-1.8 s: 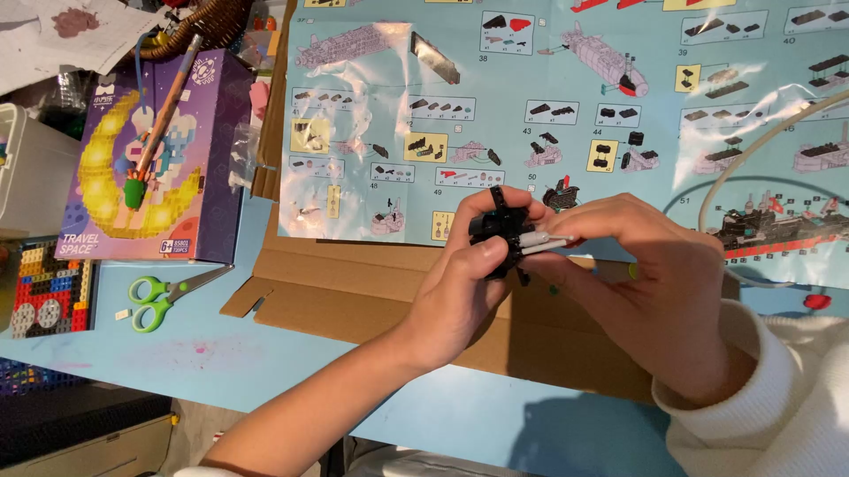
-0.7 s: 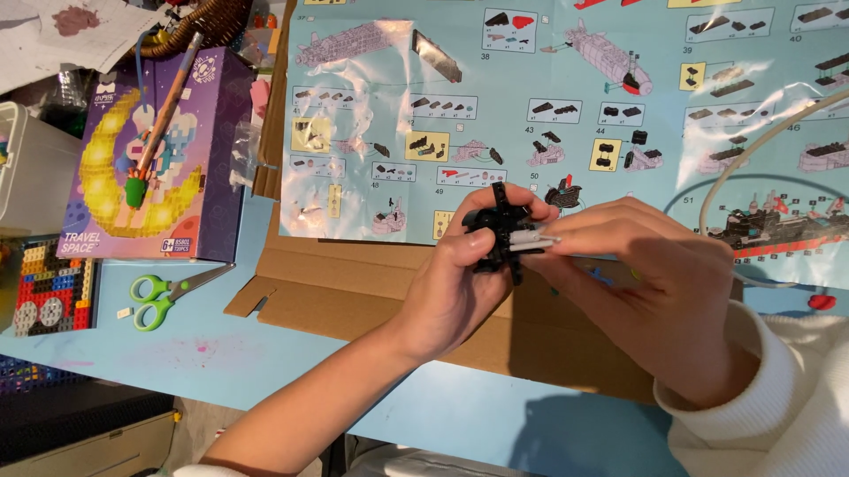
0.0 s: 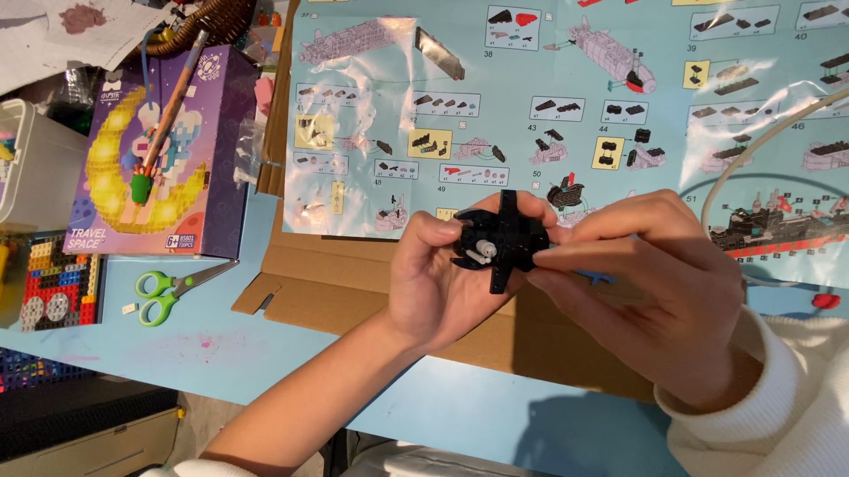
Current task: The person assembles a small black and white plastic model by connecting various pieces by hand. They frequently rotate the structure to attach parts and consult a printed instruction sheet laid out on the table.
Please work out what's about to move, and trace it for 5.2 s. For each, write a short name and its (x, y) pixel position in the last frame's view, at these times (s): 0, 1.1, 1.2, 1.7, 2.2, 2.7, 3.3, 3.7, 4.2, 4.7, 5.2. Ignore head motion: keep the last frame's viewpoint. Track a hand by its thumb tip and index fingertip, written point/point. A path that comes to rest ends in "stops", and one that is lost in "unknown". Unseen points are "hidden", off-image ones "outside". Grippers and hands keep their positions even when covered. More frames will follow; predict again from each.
left hand: (461, 228)/(542, 212) (496, 222)/(524, 197) (495, 221)/(524, 198) (474, 227)/(528, 209) (442, 206)/(499, 190) (382, 146)/(431, 150) (357, 183)/(402, 179) (402, 218)/(446, 185) (457, 231)/(467, 185) (463, 237)/(470, 183) (469, 241)/(480, 189)
right hand: (538, 271)/(547, 252) (534, 246)/(548, 235) (534, 246)/(547, 232) (531, 263)/(545, 230) (599, 230)/(582, 220) (569, 248)/(545, 241) (604, 248)/(568, 219) (573, 266)/(573, 248) (563, 244)/(570, 239) (577, 237)/(565, 235) (564, 288)/(558, 287)

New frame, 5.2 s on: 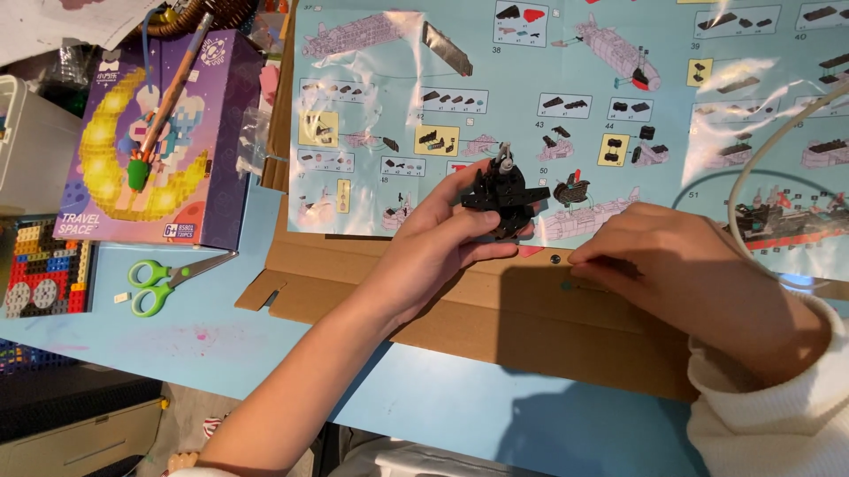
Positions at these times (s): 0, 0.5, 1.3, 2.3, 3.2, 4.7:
left hand: (492, 218)/(500, 169) (523, 233)/(533, 167) (535, 250)/(549, 193) (535, 256)/(548, 201) (532, 234)/(533, 195) (524, 229)/(534, 188)
right hand: (581, 270)/(574, 271) (596, 205)/(594, 196) (591, 206)/(587, 208) (589, 221)/(580, 219) (581, 226)/(562, 222) (574, 223)/(571, 203)

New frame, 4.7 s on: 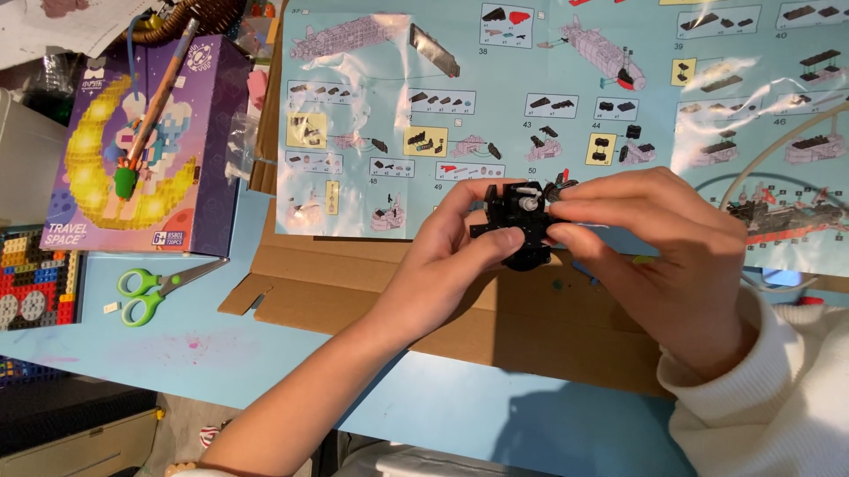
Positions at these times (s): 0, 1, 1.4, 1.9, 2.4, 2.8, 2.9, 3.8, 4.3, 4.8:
tiny teal piece: (557, 284) (557, 284) (557, 284) (557, 284) (557, 284) (557, 284) (557, 284) (550, 286) (539, 270) (554, 244)
left hand: (514, 233)/(524, 193) (503, 213)/(526, 208) (504, 214)/(524, 214) (501, 211)/(517, 201) (497, 216)/(516, 204) (494, 216)/(516, 209) (473, 200)/(494, 192) (430, 183)/(462, 164) (473, 224)/(494, 190) (483, 229)/(498, 201)
right hand: (563, 227)/(561, 208) (562, 216)/(556, 205) (552, 215)/(549, 210) (549, 215)/(548, 206) (602, 191)/(600, 257) (623, 181)/(614, 267) (634, 178)/(607, 223) (559, 288)/(556, 285) (556, 279)/(541, 269) (561, 251)/(578, 234)

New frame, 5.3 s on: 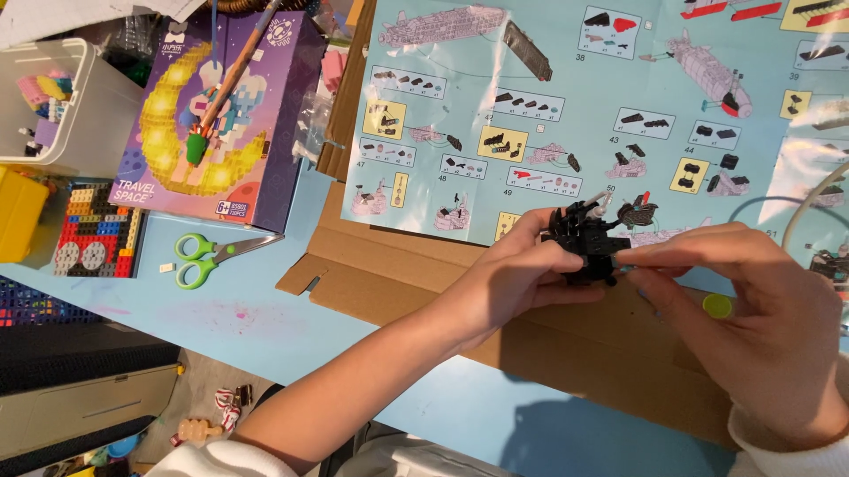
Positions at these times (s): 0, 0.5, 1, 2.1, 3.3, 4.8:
tiny teal piece: (620, 264) (619, 265) (626, 258) (633, 248) (642, 253) (651, 253)
left hand: (577, 256)/(583, 224) (582, 259)/(585, 224) (596, 265)/(593, 225) (602, 265)/(585, 223) (612, 278)/(597, 237) (617, 284)/(597, 234)
right hand: (643, 274)/(644, 251) (633, 279)/(649, 257) (640, 261)/(661, 250) (650, 255)/(665, 241) (656, 259)/(689, 248) (662, 258)/(700, 255)

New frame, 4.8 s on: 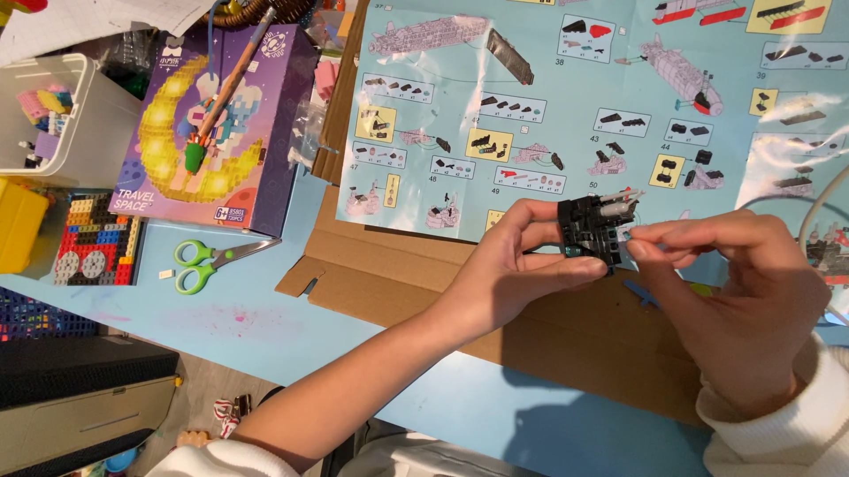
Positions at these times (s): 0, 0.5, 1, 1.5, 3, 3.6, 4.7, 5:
left hand: (594, 268)/(577, 224) (589, 257)/(571, 222) (575, 245)/(585, 204) (574, 246)/(569, 218) (573, 246)/(572, 209) (579, 254)/(593, 212) (583, 256)/(584, 217) (583, 256)/(583, 216)
right hand: (637, 244)/(671, 239) (633, 250)/(657, 242) (669, 252)/(685, 243) (656, 259)/(658, 254) (630, 261)/(654, 254) (633, 258)/(664, 245) (637, 255)/(676, 243) (638, 250)/(677, 247)

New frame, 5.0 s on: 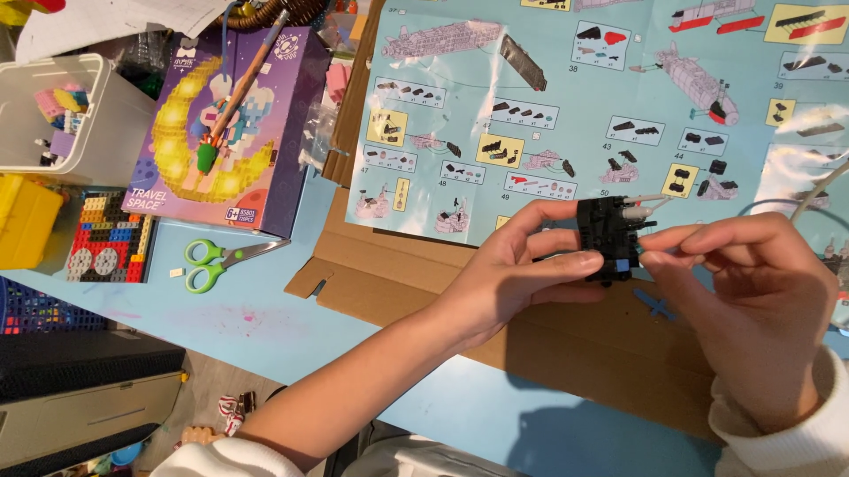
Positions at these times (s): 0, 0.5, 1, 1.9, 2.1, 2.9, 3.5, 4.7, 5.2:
tiny teal piece: (639, 250) (638, 251) (649, 246) (586, 316) stops
left hand: (593, 259)/(594, 219) (594, 259)/(586, 218) (587, 249)/(587, 213) (295, 124)/(323, 85) (351, 135)/(371, 118) (371, 140)/(398, 116) (398, 156)/(414, 137) (464, 196)/(486, 133) (526, 242)/(553, 192)
right hand: (649, 254)/(689, 252) (646, 258)/(688, 255) (666, 250)/(701, 243) (639, 280)/(629, 273) (636, 271)/(626, 252) (633, 260)/(618, 234) (680, 215)/(671, 207) (653, 254)/(624, 257) (631, 283)/(618, 256)

